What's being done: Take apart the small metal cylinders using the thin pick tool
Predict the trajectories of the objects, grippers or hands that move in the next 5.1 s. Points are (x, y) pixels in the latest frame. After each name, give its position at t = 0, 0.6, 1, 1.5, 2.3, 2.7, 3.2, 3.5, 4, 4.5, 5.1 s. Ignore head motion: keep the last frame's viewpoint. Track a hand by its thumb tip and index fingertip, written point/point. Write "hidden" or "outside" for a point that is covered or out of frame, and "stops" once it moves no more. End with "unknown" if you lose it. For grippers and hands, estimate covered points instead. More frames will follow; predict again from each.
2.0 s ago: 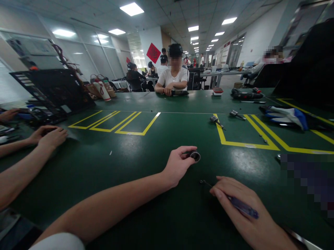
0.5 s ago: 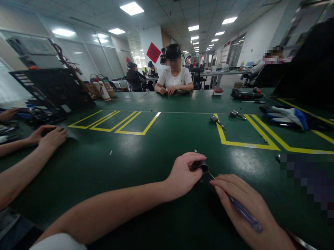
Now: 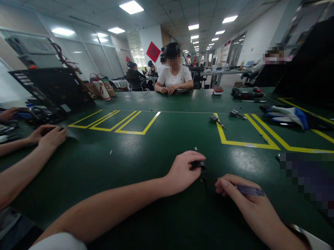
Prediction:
thin pick tool with purple handle: (239, 189) (244, 192) (239, 188) (235, 196) (242, 194) (240, 198) (238, 202) (235, 202) (232, 205) (236, 185) (235, 205)
small metal cylinder with shaft: (199, 165) (202, 168) (199, 161) (202, 165) (205, 169) (204, 167) (203, 165) (204, 167) (202, 169) (195, 159) (197, 159)
left hand: (201, 170)/(209, 160) (204, 178)/(212, 163) (202, 170)/(203, 153) (207, 175)/(208, 157) (207, 180)/(212, 163) (207, 174)/(207, 157) (206, 170)/(205, 156) (207, 171)/(207, 158) (204, 169)/(207, 161) (196, 161)/(198, 150) (199, 164)/(197, 152)
right hand: (220, 179)/(218, 192) (222, 180)/(219, 192) (220, 179)/(218, 190) (216, 186)/(215, 198) (223, 183)/(223, 197) (219, 187)/(224, 204) (221, 194)/(212, 186) (220, 195)/(210, 185) (218, 199)/(207, 188) (221, 176)/(216, 187) (219, 199)/(210, 199)

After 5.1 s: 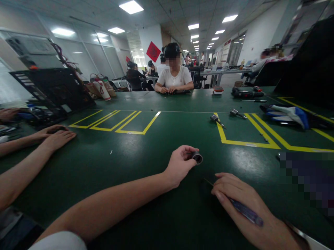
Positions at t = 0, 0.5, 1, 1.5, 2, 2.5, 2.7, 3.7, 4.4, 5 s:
thin pick tool with purple handle: (235, 203) (240, 189) (237, 189) (236, 204) (233, 200) (230, 202) (229, 201) (229, 203) (225, 208) (224, 210)
small metal cylinder with shaft: (197, 158) (200, 160) (200, 161) (201, 163) (204, 167) stops
tiny metal ring: (204, 181) (204, 181) (208, 187) hidden hidden hidden hidden hidden hidden hidden
left hand: (199, 163)/(197, 151) (201, 164)/(200, 153) (200, 164)/(200, 153) (202, 166)/(203, 155) (204, 168)/(208, 160) (203, 168)/(208, 160) (203, 168)/(208, 160) (202, 170)/(210, 160) stops
right hand: (219, 198)/(210, 198) (220, 180)/(219, 194) (218, 183)/(221, 201) (221, 197)/(210, 184) (220, 195)/(209, 184) (218, 196)/(207, 184) (217, 195)/(206, 184) (218, 198)/(206, 184) (219, 201)/(205, 187) (221, 201)/(205, 187)

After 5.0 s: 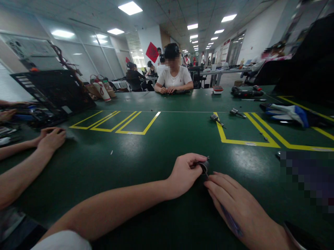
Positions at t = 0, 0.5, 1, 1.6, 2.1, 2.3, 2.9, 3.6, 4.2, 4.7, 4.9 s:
thin pick tool with purple handle: (223, 208) (228, 194) (223, 134) (219, 123) (210, 128) (202, 128) (185, 130) (193, 127) (211, 131) (226, 165) (220, 179)
small metal cylinder with shaft: (204, 167) (174, 136) (177, 132) (178, 130) (178, 130) (179, 131) (177, 134) hidden hidden (178, 132) (178, 132)
small metal cylinder with shaft: (215, 118) (215, 118) (215, 118) (213, 118) (199, 127) (189, 129) (181, 131) (185, 133) (179, 122) (184, 164) (185, 162)
left hand: (202, 169)/(209, 162) (176, 138)/(177, 130) (180, 137)/(179, 128) (179, 132)/(180, 126) (180, 131)/(181, 126) (186, 132)/(183, 125) (182, 137)/(182, 128) (185, 138)/(188, 130) (183, 124)/(185, 123) (197, 170)/(190, 163) (195, 168)/(189, 165)
right hand: (220, 199)/(205, 185) (215, 191)/(205, 182) (215, 133)/(213, 133) (216, 123)/(219, 120) (205, 128)/(206, 126) (196, 130)/(197, 129) (178, 130)/(178, 128) (186, 126)/(186, 124) (201, 129)/(199, 132) (220, 160)/(217, 165) (209, 176)/(204, 181)

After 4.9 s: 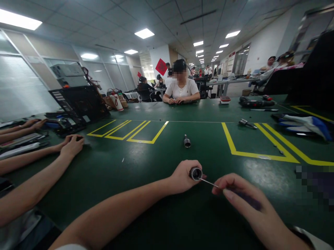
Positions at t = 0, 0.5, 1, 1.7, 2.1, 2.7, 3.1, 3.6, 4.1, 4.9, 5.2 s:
thin pick tool with purple handle: (232, 194) (228, 189) (235, 201) (236, 196) (219, 183) (217, 176) (216, 172) (218, 173) (222, 178) (221, 176) (213, 171)
small metal cylinder with shaft: (196, 174) (194, 173) (200, 183) (201, 181) (199, 178) (200, 170) (199, 166) (195, 165) (195, 166) stops
left hand: (206, 180)/(200, 176) (207, 179)/(198, 176) (204, 184)/(202, 183) (203, 182)/(202, 181) (203, 182)/(201, 179) (201, 172)/(200, 171) (197, 164)/(197, 166) (201, 170)/(198, 165) (203, 171)/(198, 169) (197, 170)/(197, 170) (198, 172)/(198, 171)
right hand: (221, 189)/(216, 194) (219, 184)/(211, 187) (223, 194)/(220, 203) (225, 194)/(221, 203) (226, 183)/(221, 191) (226, 172)/(223, 180) (223, 169)/(220, 174) (224, 174)/(218, 178) (216, 176)/(209, 177) (216, 175)/(210, 175) (220, 171)/(214, 172)

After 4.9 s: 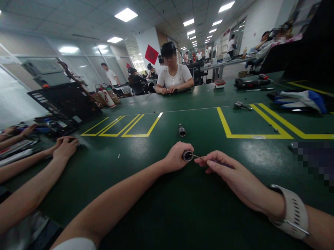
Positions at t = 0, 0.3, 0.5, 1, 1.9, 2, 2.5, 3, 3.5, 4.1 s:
thin pick tool with purple handle: (213, 161) (204, 157) (203, 158) (210, 157) (210, 157) (210, 159) (213, 158) (217, 161) (219, 160) (213, 154)
small metal cylinder with shaft: (187, 156) (188, 156) (187, 154) (186, 151) (186, 152) (187, 153) (189, 156) (191, 156) (191, 156) (187, 147)
left hand: (191, 157)/(191, 157) (192, 159)/(192, 158) (192, 156)/(190, 155) (191, 153)/(189, 153) (190, 154)/(190, 154) (190, 154)/(189, 155) (189, 155)/(191, 156) (187, 154)/(191, 155) (187, 154)/(190, 155) (193, 153)/(192, 147)
right hand: (208, 160)/(202, 161) (211, 156)/(205, 158) (207, 159)/(204, 162) (205, 157)/(199, 158) (206, 160)/(199, 159) (205, 161)/(199, 159) (208, 159)/(203, 160) (211, 161)/(205, 164) (213, 158)/(209, 164) (217, 155)/(210, 156)

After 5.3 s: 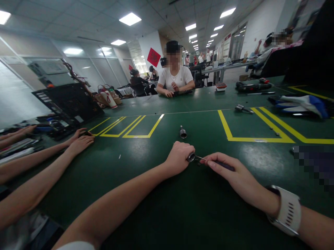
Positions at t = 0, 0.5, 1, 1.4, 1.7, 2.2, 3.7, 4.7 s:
thin pick tool with purple handle: (214, 162) (209, 155) (216, 154) (210, 153) (214, 147) (213, 154) (232, 123) (217, 139)
small metal cylinder with shaft: (183, 133) (183, 133) (183, 133) (183, 133) (183, 133) (183, 133) (190, 145) (187, 150)
small metal cylinder with shaft: (191, 157) (190, 154) (194, 152) (193, 152) (191, 147) (190, 157) hidden (233, 121)
left hand: (190, 155)/(191, 157) (190, 155)/(191, 156) (192, 151)/(195, 153) (191, 151)/(194, 152) (196, 151)/(193, 148) (200, 164)/(198, 158) (190, 135)/(189, 140) (194, 159)/(193, 148)
right hand: (209, 161)/(203, 162) (211, 153)/(206, 158) (211, 153)/(207, 156) (213, 152)/(209, 155) (220, 149)/(216, 151) (203, 159)/(201, 152) (231, 123)/(233, 128) (215, 157)/(208, 128)

